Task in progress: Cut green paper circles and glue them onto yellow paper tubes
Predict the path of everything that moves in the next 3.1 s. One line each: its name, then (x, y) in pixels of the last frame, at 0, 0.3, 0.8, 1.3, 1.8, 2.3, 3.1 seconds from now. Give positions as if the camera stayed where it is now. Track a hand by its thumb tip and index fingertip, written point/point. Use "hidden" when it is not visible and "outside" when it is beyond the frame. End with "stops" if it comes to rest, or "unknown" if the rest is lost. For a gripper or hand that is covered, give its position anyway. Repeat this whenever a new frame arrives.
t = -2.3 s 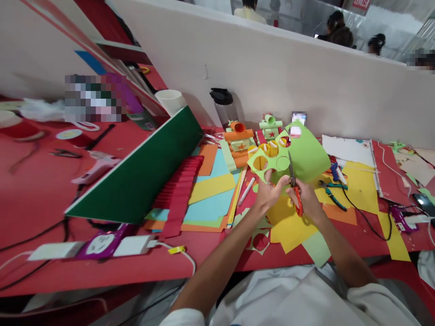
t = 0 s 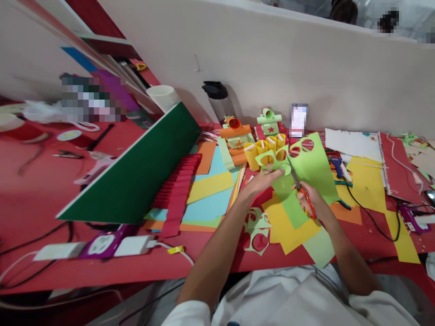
green paper sheet with round holes: (306, 177) (304, 180) (299, 183) (303, 175) (302, 175) (299, 176) (295, 175)
left hand: (285, 171)/(280, 176) (283, 173)/(277, 178) (287, 170)/(279, 172) (294, 171)/(286, 167) (293, 166)/(289, 172) stops

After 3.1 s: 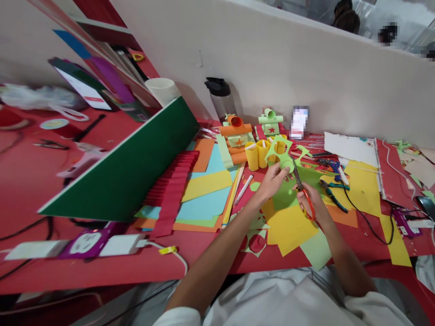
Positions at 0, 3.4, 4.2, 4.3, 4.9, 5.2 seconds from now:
green paper sheet with round holes: (296, 177) (296, 180) (294, 180) (294, 180) (290, 185) (290, 185)

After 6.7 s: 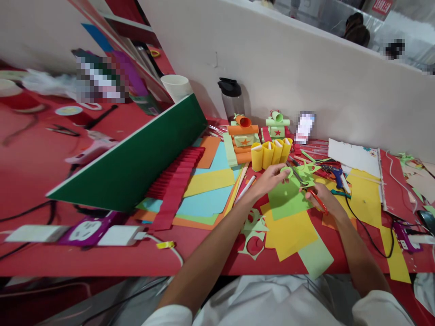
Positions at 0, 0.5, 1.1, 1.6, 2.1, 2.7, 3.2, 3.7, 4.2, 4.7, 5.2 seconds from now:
red-handled scissors: (308, 188) (307, 188) (307, 189) (306, 188) (307, 186) (316, 177) (321, 172) (324, 175) (329, 181) (336, 177) (317, 187)
green paper sheet with round holes: (292, 190) (292, 189) (291, 190) (291, 190) (290, 190) (299, 196) (299, 197) (299, 199) (301, 205) (306, 209) (292, 222)
small green paper circle: (287, 172) (286, 173) (287, 173) (287, 174) (283, 169) (279, 176) (277, 180) (273, 175) (267, 176) (263, 181) (268, 181)
left hand: (294, 170)/(287, 178) (294, 171)/(286, 179) (294, 172)/(287, 180) (293, 172)/(287, 180) (288, 167)/(281, 175) (281, 179)/(279, 181) (278, 184)/(276, 186) (281, 179)/(271, 179) (273, 178)/(268, 181) (261, 184)/(258, 185) (277, 188)/(271, 189)

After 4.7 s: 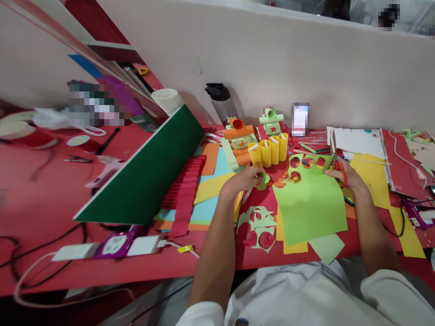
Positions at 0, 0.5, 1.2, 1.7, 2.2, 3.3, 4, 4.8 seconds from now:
red-handled scissors: (337, 164) (320, 176) (345, 177) (347, 177) stops
green paper sheet with round holes: (311, 199) (300, 213) (299, 217) stops
small green paper circle: (265, 178) (270, 177) (294, 184) hidden hidden hidden (299, 188) (299, 188)
white pen: (247, 197) (247, 197) (247, 197) (247, 197) (256, 177) (318, 171) (314, 178) (314, 180)
left hand: (264, 181)/(261, 183) (280, 183)/(274, 184) (293, 187)/(292, 184) (292, 204)/(296, 190) (266, 189)/(263, 187) (304, 184)/(302, 180) (300, 202)/(301, 194) (299, 200)/(297, 197)
right hand: (322, 172)/(320, 159) (314, 178)/(311, 167) (351, 181)/(343, 177) unknown

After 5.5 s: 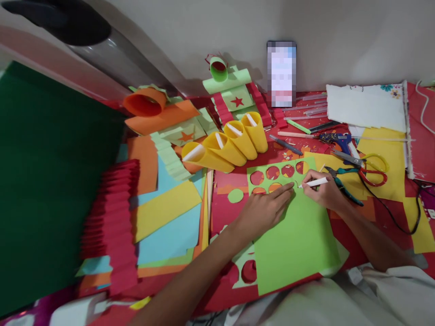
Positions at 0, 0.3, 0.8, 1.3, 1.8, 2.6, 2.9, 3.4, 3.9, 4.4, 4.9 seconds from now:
white pen: (314, 183) (315, 182) (313, 183) (311, 185) (310, 186) (313, 183) (308, 186) (306, 180) (296, 176) stops
left hand: (285, 201)/(291, 194) (281, 200)/(291, 192) (280, 195)/(294, 189) (278, 194)/(294, 189) (277, 194)/(294, 189) (276, 195)/(293, 189) (280, 204)/(295, 189) (290, 215)/(302, 201) (294, 215)/(304, 203) stops
right hand: (303, 186)/(305, 189) (302, 186)/(306, 188) (301, 188)/(304, 190) (299, 191)/(301, 192) (297, 192)/(297, 192) (303, 184)/(294, 182) (299, 186)/(290, 184) (298, 182)/(290, 181) (287, 187)/(290, 187) (287, 188)/(287, 189) (288, 188)/(288, 190)

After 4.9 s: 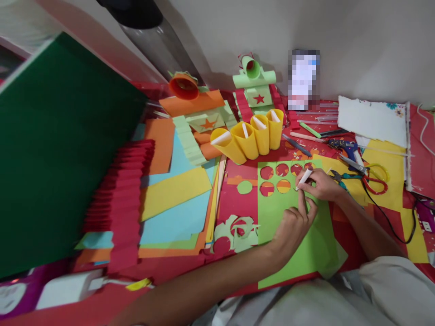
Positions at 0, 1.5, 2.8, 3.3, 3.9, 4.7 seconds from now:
white pen: (304, 178) (305, 175) (309, 169) (310, 168) stops
left hand: (298, 213)/(306, 202) (300, 211)/(304, 203) (298, 207)/(302, 201) (300, 206)/(302, 201) (299, 206)/(301, 201) (295, 204)/(301, 200)
right hand: (296, 186)/(295, 188) (296, 180)/(294, 180) (298, 174)/(302, 176) (300, 173)/(305, 177) stops

